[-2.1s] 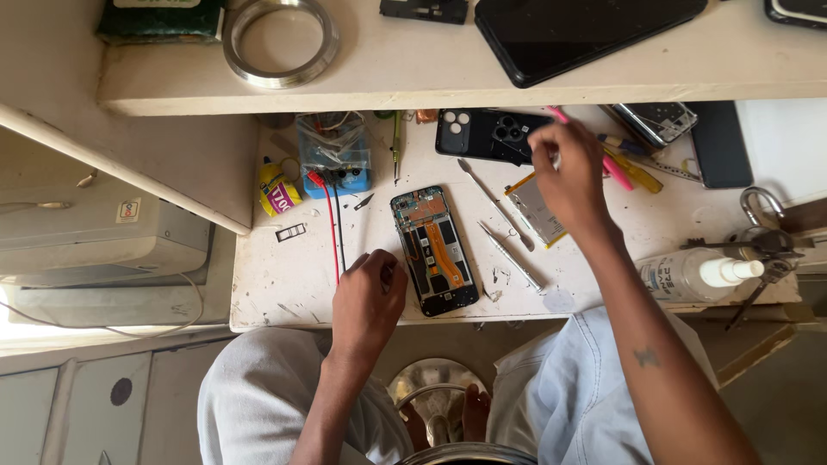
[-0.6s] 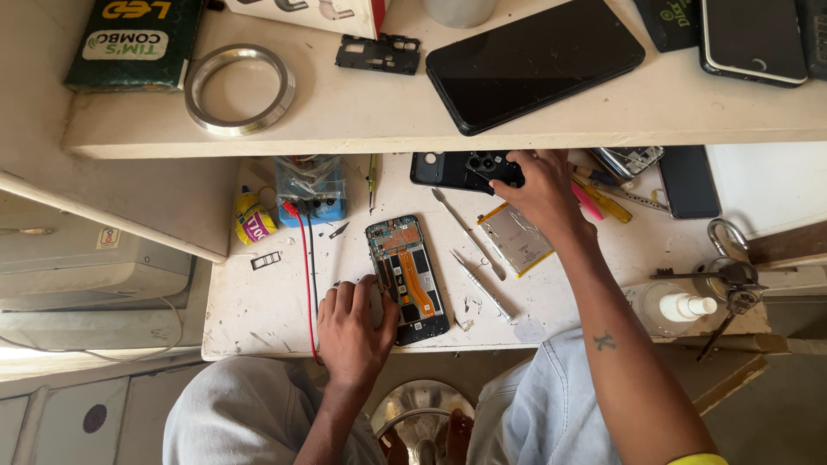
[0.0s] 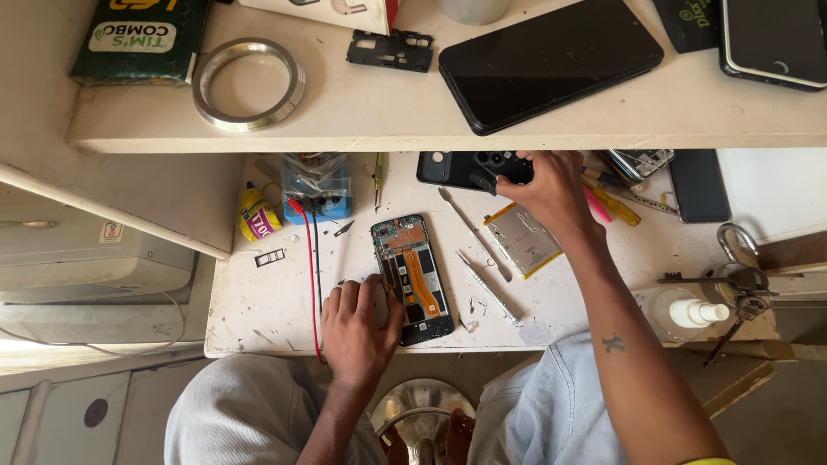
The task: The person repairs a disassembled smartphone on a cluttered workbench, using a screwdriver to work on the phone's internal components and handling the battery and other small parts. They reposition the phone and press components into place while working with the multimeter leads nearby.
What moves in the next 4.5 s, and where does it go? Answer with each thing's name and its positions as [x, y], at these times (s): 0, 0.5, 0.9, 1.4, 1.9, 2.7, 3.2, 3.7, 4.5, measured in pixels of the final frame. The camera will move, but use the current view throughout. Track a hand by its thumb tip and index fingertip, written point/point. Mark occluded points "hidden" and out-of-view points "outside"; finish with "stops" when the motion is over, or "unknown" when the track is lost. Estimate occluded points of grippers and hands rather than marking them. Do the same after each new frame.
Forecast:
disassembled smartphone with orange flex cable: [412, 279] [414, 277] [419, 277] [426, 278] stops
black motherboard cover with camera lenses: [499, 169] [489, 172] [479, 189] [436, 229] [424, 234] stops
left hand: [392, 298]/[376, 277] [393, 295]/[381, 278] [396, 293]/[386, 276] [403, 293]/[393, 271] [406, 293]/[394, 271] [408, 297]/[393, 270] [410, 295]/[391, 259] [420, 295]/[397, 252] [420, 292]/[396, 245]
right hand: [500, 185]/[522, 160] [490, 189]/[509, 159] [484, 212]/[501, 178] [448, 246]/[457, 214] [439, 254]/[443, 219] [437, 255]/[434, 218] [431, 255]/[428, 220] [432, 255]/[427, 222] [479, 228]/[488, 217]

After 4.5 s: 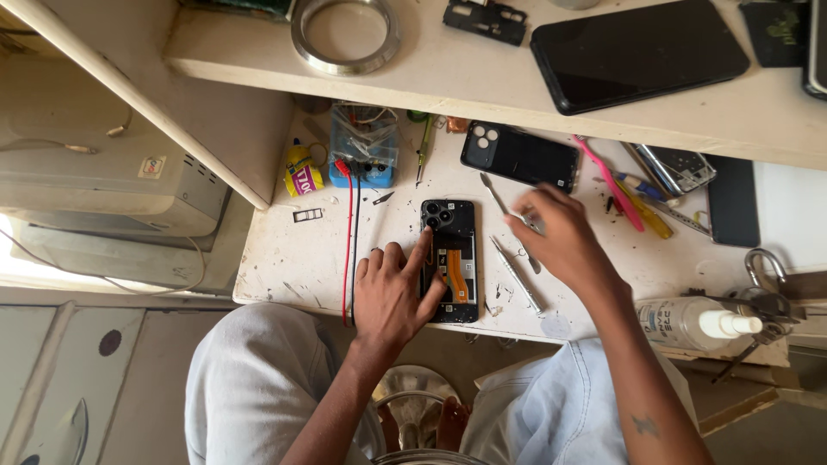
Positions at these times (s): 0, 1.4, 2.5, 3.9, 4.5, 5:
left hand: [440, 276]/[423, 226] [473, 269]/[454, 211] [478, 272]/[458, 215] [411, 261]/[419, 221] [457, 256]/[458, 226] [469, 271]/[481, 235]
right hand: [508, 221]/[517, 212] [484, 238]/[465, 213] [492, 246]/[483, 215] [481, 249]/[463, 215] [471, 258]/[458, 209] [478, 261]/[475, 201]

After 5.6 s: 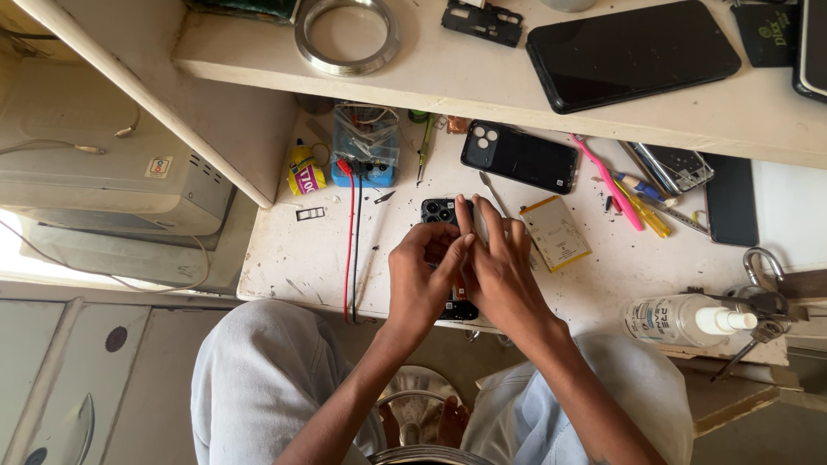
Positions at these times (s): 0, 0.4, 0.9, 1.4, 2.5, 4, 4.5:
metal tweezers: hidden hidden [511, 278] [527, 238] [492, 238] hidden hidden
left hand: [468, 236]/[459, 233] [453, 246]/[450, 245] [404, 221]/[395, 233] [444, 258]/[439, 241] [461, 269]/[459, 233] [455, 260]/[453, 227] [455, 260]/[451, 226]
right hand: [464, 259]/[459, 202] [466, 261]/[459, 208] [519, 246]/[527, 263] [525, 245]/[533, 235] [493, 248]/[486, 232] [466, 205]/[491, 212] [457, 224]/[456, 202]

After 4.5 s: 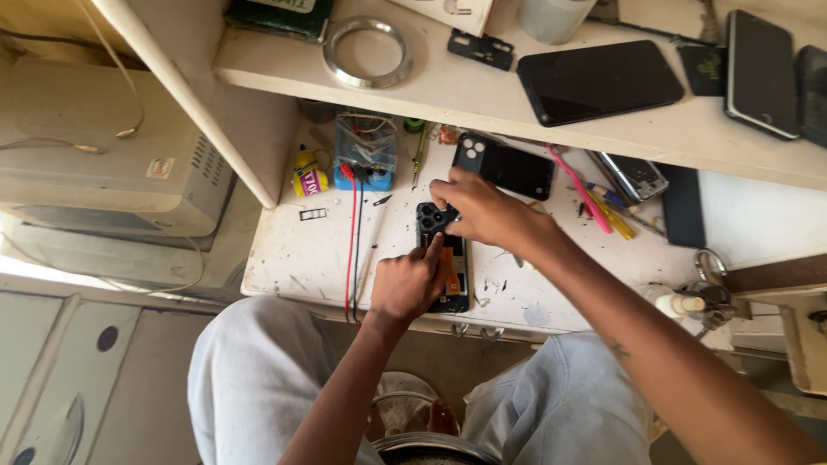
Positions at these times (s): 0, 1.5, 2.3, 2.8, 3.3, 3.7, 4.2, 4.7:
metal tweezers: hidden [452, 215] [479, 216] [499, 229] stops
right hand: [446, 228]/[446, 207] [453, 217]/[474, 225] [475, 221]/[471, 221] [494, 236]/[487, 229] [491, 236]/[485, 229] stops

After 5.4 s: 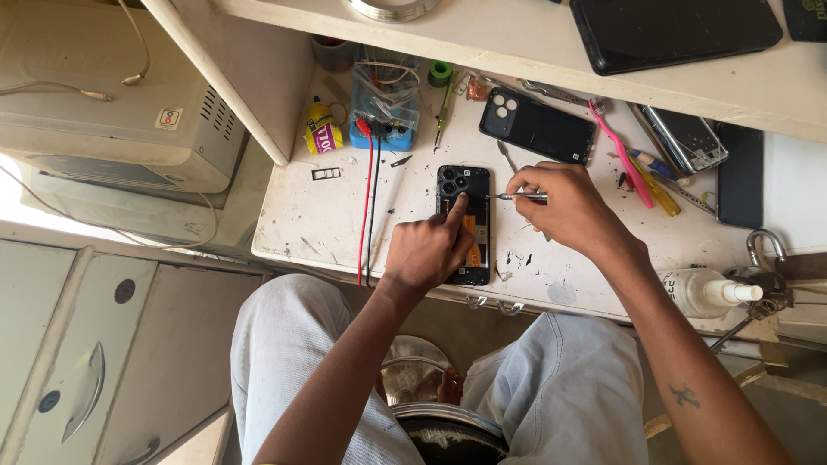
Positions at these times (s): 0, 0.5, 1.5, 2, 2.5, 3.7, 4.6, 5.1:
metal tweezers: [523, 196] [525, 201] [524, 198] [518, 195] [497, 186] [505, 186] hidden hidden
left hand: [471, 233]/[460, 193] [476, 238]/[466, 186] [473, 239]/[479, 196] [471, 238]/[479, 195] [471, 238]/[472, 202] [471, 238]/[472, 204] [472, 238]/[472, 204] [475, 236]/[472, 192]
right hand: [514, 201]/[511, 193] [512, 206]/[509, 193] [512, 204]/[508, 193] [505, 199]/[501, 189] [493, 183]/[519, 186] [498, 178]/[518, 189] [493, 188]/[506, 186] [501, 195]/[507, 197]

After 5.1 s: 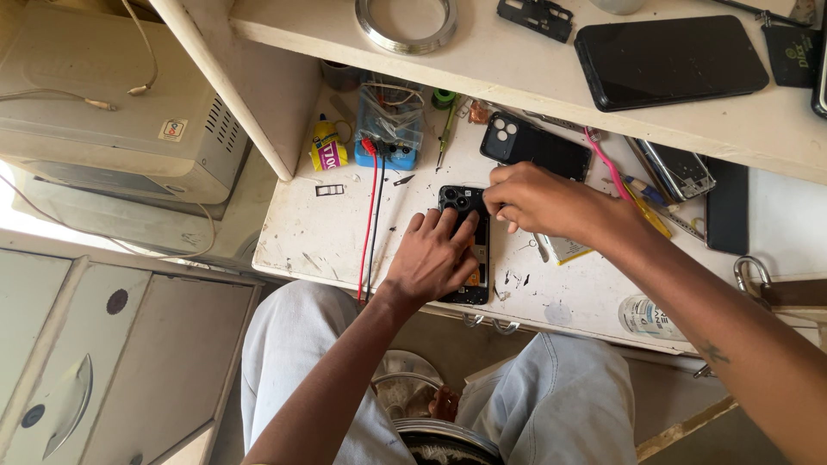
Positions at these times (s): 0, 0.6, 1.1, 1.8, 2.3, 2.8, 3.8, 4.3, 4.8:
metal tweezers: hidden [499, 206] [502, 197] [507, 184] [499, 187] hidden hidden hidden hidden
right hand: [499, 215]/[505, 217] [504, 207]/[497, 206] [503, 204]/[513, 215] [507, 190]/[505, 187] [496, 192]/[494, 187] [485, 184]/[501, 190] [476, 178]/[498, 180] [469, 195]/[492, 177] [474, 188]/[499, 188]

